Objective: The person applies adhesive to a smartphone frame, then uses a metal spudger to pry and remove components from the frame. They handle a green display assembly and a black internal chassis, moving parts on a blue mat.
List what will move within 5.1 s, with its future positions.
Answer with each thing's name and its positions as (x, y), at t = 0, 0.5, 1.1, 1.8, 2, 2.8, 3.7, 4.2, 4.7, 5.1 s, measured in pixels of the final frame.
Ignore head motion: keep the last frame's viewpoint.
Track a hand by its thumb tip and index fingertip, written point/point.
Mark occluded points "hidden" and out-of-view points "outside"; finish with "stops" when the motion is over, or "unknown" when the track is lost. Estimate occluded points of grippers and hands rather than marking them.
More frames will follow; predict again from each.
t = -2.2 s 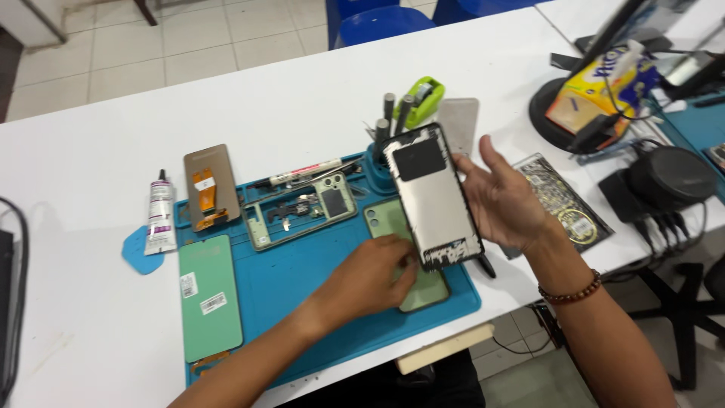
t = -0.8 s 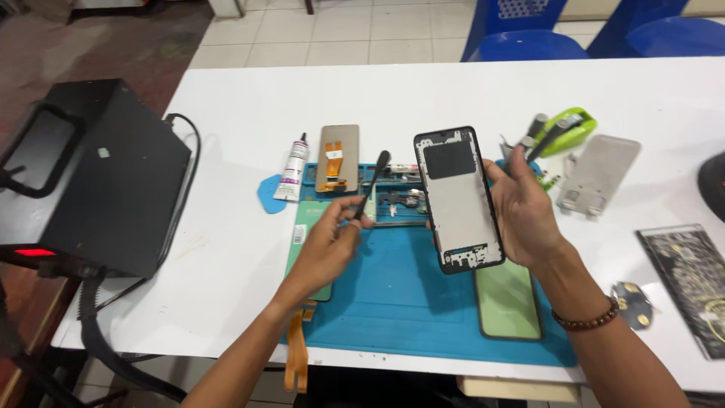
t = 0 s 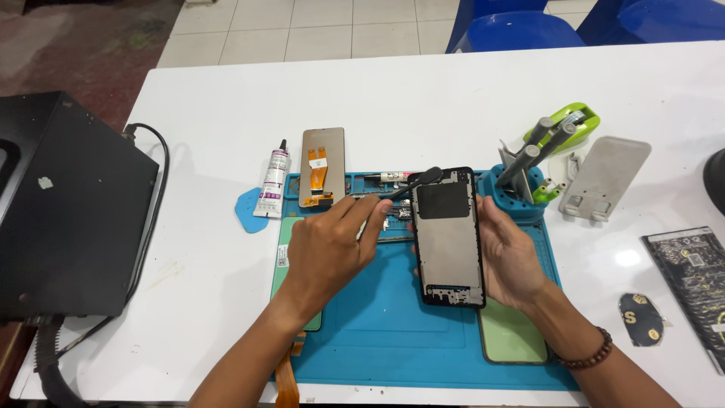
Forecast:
black-handled cleaning brush: (399, 193) (401, 194) (402, 198) (403, 204) (403, 199) (403, 203) (412, 213) (413, 207) (410, 208) (415, 219)
left hand: (387, 207)/(377, 205) (390, 212)/(379, 212) (389, 216)/(379, 214) (390, 219)/(382, 216) (389, 218)/(381, 215) (395, 223)/(384, 218) (398, 232)/(385, 232) (401, 223)/(388, 224) (401, 222)/(388, 220) (404, 233)/(389, 236)
right hand: (486, 196)/(425, 199) (484, 200)/(427, 199) (485, 200)/(430, 198) (483, 202)/(428, 203) (485, 203)/(428, 204) (482, 202)/(426, 205) stops

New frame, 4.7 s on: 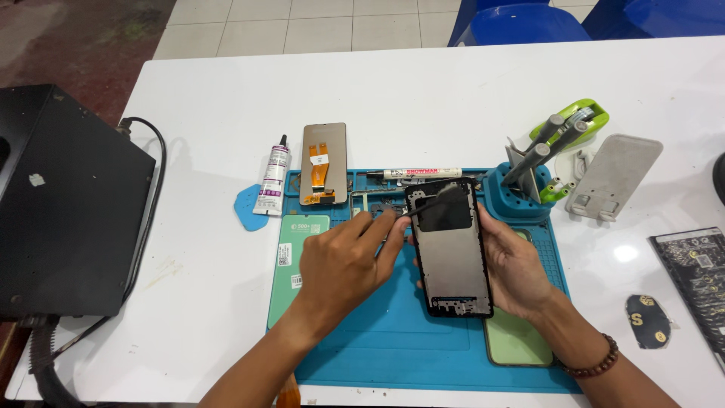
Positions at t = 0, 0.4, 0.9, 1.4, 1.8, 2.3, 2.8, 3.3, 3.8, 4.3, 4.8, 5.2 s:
black and silver phone chassis: (450, 247) (450, 247) (458, 245) (458, 242) (461, 240) (466, 236) (470, 234) (476, 230) (488, 224) (503, 210) (505, 210) (489, 213)
black-handled cleaning brush: (417, 211) (422, 223) (427, 229) (418, 223) (420, 245) (424, 264) (415, 228) (426, 259) (420, 240) (423, 247) (425, 249) (382, 178)
left hand: (407, 225)/(394, 222) (410, 236)/(394, 238) (411, 245)/(396, 244) (407, 242)/(395, 237) (410, 249)/(394, 250) (415, 263)/(395, 265) (404, 242)/(383, 248) (411, 260)/(392, 267) (407, 252)/(392, 254) (412, 262)/(394, 270) (407, 257)/(400, 262) (368, 195)/(373, 177)
right hand: (485, 211)/(433, 208) (486, 209)/(436, 207) (495, 207)/(436, 211) (495, 204)/(436, 206) (500, 202)/(446, 203) (504, 196)/(442, 196) (509, 197)/(446, 195) (518, 193)/(454, 189) (534, 189)/(468, 177) (555, 188)/(492, 165) (558, 187)/(492, 165) (535, 182)/(466, 175)

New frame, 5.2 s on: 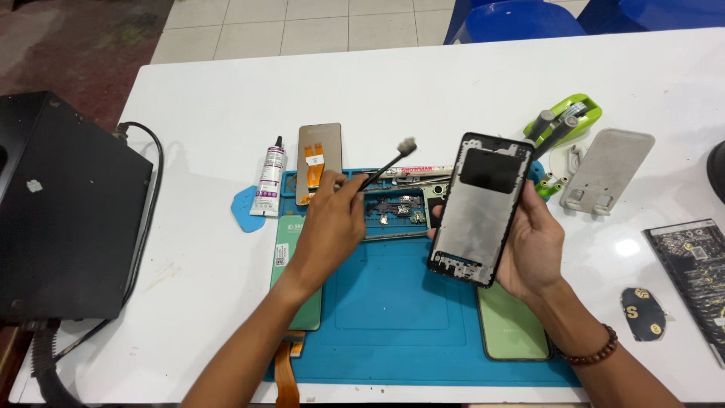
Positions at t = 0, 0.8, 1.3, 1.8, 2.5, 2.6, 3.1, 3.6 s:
black and silver phone chassis: (480, 210) (439, 231) (444, 233) (446, 234) stops
left hand: (361, 194)/(366, 176) (385, 207)/(411, 197) (394, 229)/(414, 206) (399, 233)/(416, 207) (402, 240)/(417, 210) (402, 240)/(417, 210) (406, 236)/(419, 210) (408, 237)/(421, 210)
right hand: (525, 177)/(457, 172) (454, 234)/(458, 193) (422, 255)/(455, 193) (421, 260)/(458, 195) (424, 262)/(459, 196) (427, 261)/(462, 194) (430, 257)/(464, 191) (432, 257)/(468, 198)

